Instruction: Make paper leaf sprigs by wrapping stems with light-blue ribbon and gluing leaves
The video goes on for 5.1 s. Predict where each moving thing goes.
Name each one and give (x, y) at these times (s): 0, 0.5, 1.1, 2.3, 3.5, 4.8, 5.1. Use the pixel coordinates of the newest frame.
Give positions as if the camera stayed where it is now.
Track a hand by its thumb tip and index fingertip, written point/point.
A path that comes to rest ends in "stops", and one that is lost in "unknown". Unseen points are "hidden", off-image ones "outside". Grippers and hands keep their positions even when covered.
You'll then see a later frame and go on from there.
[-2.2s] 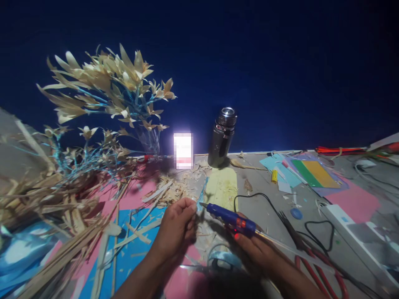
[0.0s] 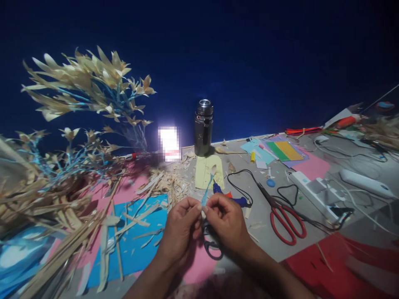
flower sprig with blue-wrapped stem: (208, 189) (205, 194) (208, 196) (203, 195) (200, 197) (200, 198) (200, 194)
left hand: (205, 203)/(200, 213) (205, 212)/(198, 213) (196, 217)/(194, 210) (204, 211)/(200, 219) (204, 214)/(197, 223) (197, 217)/(195, 225) (203, 218)/(198, 226)

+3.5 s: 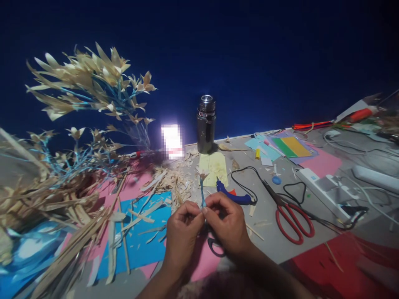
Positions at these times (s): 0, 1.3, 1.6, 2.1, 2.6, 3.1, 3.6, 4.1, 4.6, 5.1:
flower sprig with blue-wrapped stem: (203, 194) (203, 196) (202, 192) (202, 193) (195, 197) (192, 197) (183, 216) (181, 224) (180, 220) (182, 227)
left hand: (206, 211)/(199, 220) (200, 215)/(197, 222) (206, 215)/(201, 223) (205, 221)/(200, 222) (202, 218)/(196, 222) (205, 218)/(197, 221) (178, 215)/(177, 214) (182, 216)/(176, 219) (181, 220)/(186, 219) (186, 222)/(177, 225)
right hand: (207, 210)/(207, 212) (203, 210)/(203, 213) (205, 210)/(206, 212) (205, 208)/(207, 209) (200, 212)/(200, 212) (201, 214)/(201, 214) (194, 231)/(197, 227) (192, 235)/(193, 234) (190, 235)/(193, 233) (192, 235)/(191, 236)

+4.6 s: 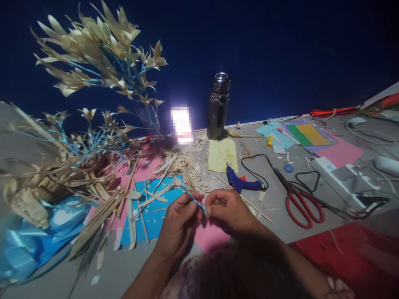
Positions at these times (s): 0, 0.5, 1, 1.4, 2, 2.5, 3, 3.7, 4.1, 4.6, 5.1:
flower sprig with blue-wrapped stem: (195, 199) (196, 205) (192, 205) (195, 192) (186, 188) (196, 183) (192, 181) (184, 177) (185, 176) (182, 177) (181, 175)
left hand: (197, 199)/(200, 199) (200, 201)/(192, 203) (197, 197)/(188, 205) (205, 203)/(202, 198) (203, 196)/(197, 200) (206, 194)/(200, 200) (203, 194)/(199, 196) (199, 188)/(188, 190) (198, 188)/(189, 192) (194, 187)/(185, 190) (195, 188)/(186, 187)
right hand: (205, 212)/(207, 212) (205, 213)/(204, 214) (201, 213)/(204, 214) (202, 202)/(206, 209) (207, 210)/(205, 210) (207, 207)/(210, 211) (202, 205)/(204, 211) (202, 200)/(204, 203) (205, 199)/(208, 204) (204, 203)/(204, 210) (205, 209)/(205, 217)

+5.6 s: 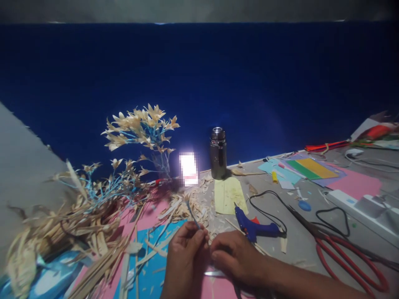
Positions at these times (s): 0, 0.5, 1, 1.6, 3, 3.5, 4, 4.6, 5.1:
flower sprig with blue-wrapped stem: (193, 215) (197, 213) (198, 216) (198, 212) (201, 200) (211, 203) (202, 203) (198, 209) (197, 208)
left hand: (206, 230)/(197, 230) (212, 234)/(205, 234) (213, 238)/(206, 240) (213, 235)/(208, 235) (214, 240)/(217, 259) unknown
right hand: (216, 257)/(213, 265) (215, 252)/(215, 262) (216, 252)/(214, 264) (216, 257)/(218, 266) (218, 243)/(216, 248) (217, 250)/(219, 254) (218, 248)/(216, 252) (218, 250)/(219, 257) (216, 248)/(216, 257)

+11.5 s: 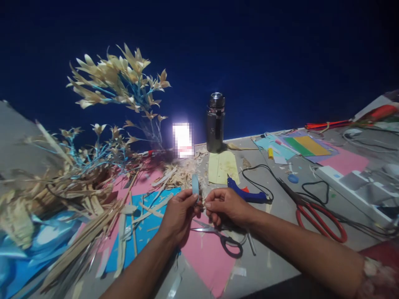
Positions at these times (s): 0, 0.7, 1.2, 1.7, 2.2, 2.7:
flower sprig with thin wire stem: (204, 204) (204, 207) (214, 214) (215, 207) (212, 212) (216, 215)
short light-blue ribbon piece: (195, 186) (197, 192) (211, 199) (211, 205) stops
left hand: (203, 196)/(200, 198) (204, 196)/(202, 202) (216, 207)/(212, 214) (206, 196)/(209, 204) (216, 208)/(209, 214) (218, 209)/(209, 211)
right hand: (204, 207)/(208, 208) (201, 213)/(208, 212) (210, 196)/(217, 204) (211, 194)/(221, 203) (212, 197)/(216, 197) (211, 196)/(216, 196)

